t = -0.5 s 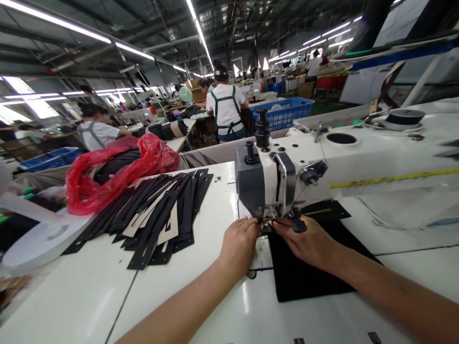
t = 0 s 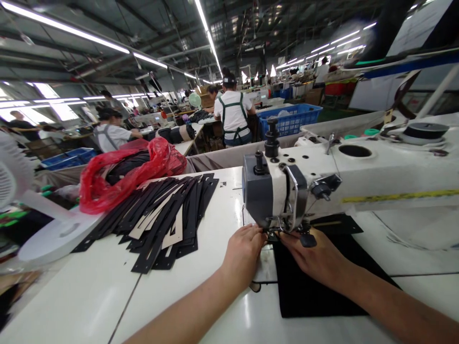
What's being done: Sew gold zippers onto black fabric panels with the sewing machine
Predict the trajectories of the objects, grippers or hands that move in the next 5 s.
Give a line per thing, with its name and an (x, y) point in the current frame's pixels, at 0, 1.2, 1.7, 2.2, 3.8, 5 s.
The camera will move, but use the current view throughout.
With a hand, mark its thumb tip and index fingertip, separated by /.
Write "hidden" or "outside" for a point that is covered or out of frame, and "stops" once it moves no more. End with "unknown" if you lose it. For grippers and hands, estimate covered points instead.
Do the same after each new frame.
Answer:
black fabric panel with gold zipper: (319, 268) outside outside outside outside hidden
left hand: (267, 238)/(269, 240) outside/(283, 298) outside/(271, 308) outside outside unknown
right hand: (287, 240)/(278, 240) outside/(340, 330) outside outside/(346, 326) unknown

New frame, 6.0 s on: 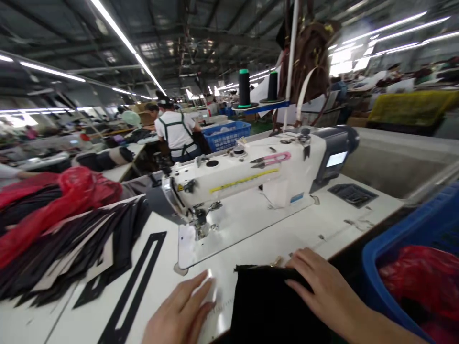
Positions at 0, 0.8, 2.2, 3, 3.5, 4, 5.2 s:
black fabric panel with gold zipper: (276, 306) (251, 314) (232, 297) (221, 275) (213, 274) (222, 270) (222, 270)
black slotted zipper frame strip: (134, 287) (134, 287) (134, 287) (134, 287) (134, 287) (134, 287) (141, 309)
right hand: (294, 276)/(290, 271) (284, 287)/(279, 288) (201, 249)/(208, 254) (233, 236)/(244, 232) (219, 249)/(217, 230) (211, 268)/(203, 248) (212, 267)/(202, 249)

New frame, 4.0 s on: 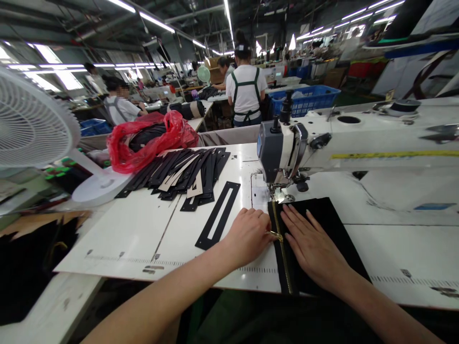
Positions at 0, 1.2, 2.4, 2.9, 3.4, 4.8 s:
black fabric panel with gold zipper: (313, 247) (312, 247) (312, 256) (313, 249) (311, 246) (312, 226)
black slotted zipper frame strip: (219, 214) (223, 235) (272, 260) (278, 250) (276, 246) (283, 231)
left hand: (276, 238)/(270, 233) (205, 295)/(230, 242) (263, 230)/(274, 219) (271, 227)/(280, 220) (265, 228)/(276, 222) (275, 210)/(280, 202)
right hand: (287, 236)/(280, 214) (289, 235)/(280, 214) (289, 238)/(278, 215) (288, 235)/(276, 211) (289, 236)/(277, 212) (293, 222)/(281, 202)

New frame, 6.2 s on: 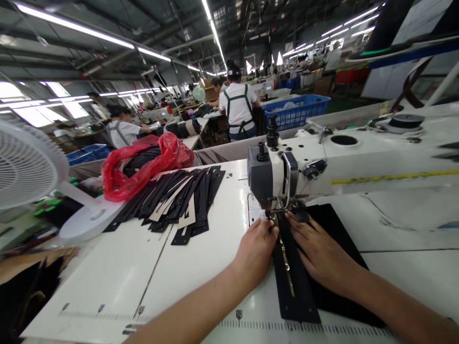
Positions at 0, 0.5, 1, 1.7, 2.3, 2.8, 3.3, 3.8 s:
black fabric panel with gold zipper: (323, 263) (319, 249) (314, 234) (312, 232) (313, 234) (313, 233) (316, 227) (310, 221)
black slotted zipper frame strip: (288, 263) (286, 253) (283, 237) (282, 232) (285, 234) (282, 233) (281, 229) (281, 223)
left hand: (275, 238)/(281, 233) (275, 243)/(280, 242) (274, 229)/(277, 232) (270, 243)/(278, 236) (275, 243)/(282, 235) (273, 255)/(281, 242) (277, 249)/(282, 245) (276, 234)/(279, 234)
right hand: (297, 248)/(279, 226) (301, 253)/(280, 234) (295, 235)/(277, 216) (289, 226)/(285, 232) (287, 221)/(289, 225) (295, 240)/(287, 231) (304, 251)/(285, 242) (299, 234)/(284, 232)

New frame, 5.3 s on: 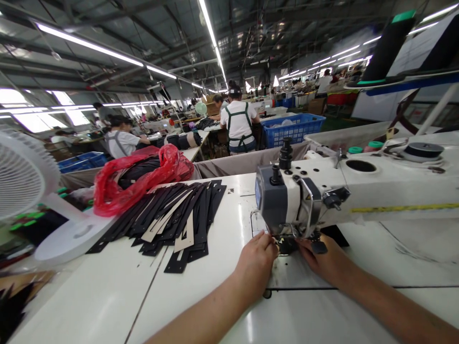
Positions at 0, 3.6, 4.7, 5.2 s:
black fabric panel with gold zipper: (312, 237) (342, 299) (337, 290) (337, 293)
black slotted zipper frame strip: (285, 242) (327, 252) (326, 243) (328, 245)
left hand: (275, 249)/(281, 252) (276, 261)/(281, 253) (277, 258)/(281, 252) (281, 256)/(282, 253)

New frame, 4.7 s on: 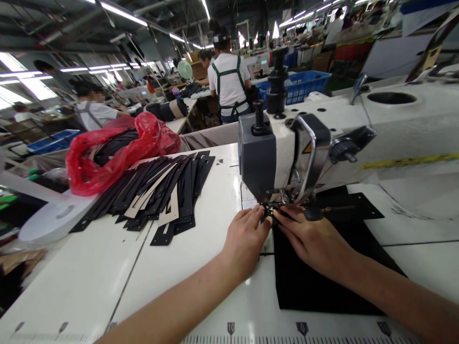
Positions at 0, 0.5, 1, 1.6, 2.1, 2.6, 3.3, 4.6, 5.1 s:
black fabric panel with gold zipper: (328, 253) (328, 256) (326, 254) (325, 250) (329, 249) (327, 246) (311, 272) (314, 278) (322, 271)
black slotted zipper frame strip: (321, 209) (323, 211) (323, 208) (320, 205) (320, 202) (320, 203) (292, 259) (289, 237) (284, 270)
left hand: (268, 226)/(273, 220) (272, 224)/(273, 221) (274, 221)/(275, 218) (272, 217)/(272, 221) (269, 216)/(271, 221) (268, 215)/(271, 220) (260, 258)/(269, 246) (271, 225)/(273, 234) (269, 252)/(271, 254)
right hand: (286, 226)/(273, 215) (287, 225)/(273, 215) (290, 222)/(273, 215) (289, 217)/(275, 215) (289, 216)/(273, 210) (289, 216)/(276, 215) (324, 325)/(296, 286) (253, 296)/(246, 273) (344, 205)/(329, 200)

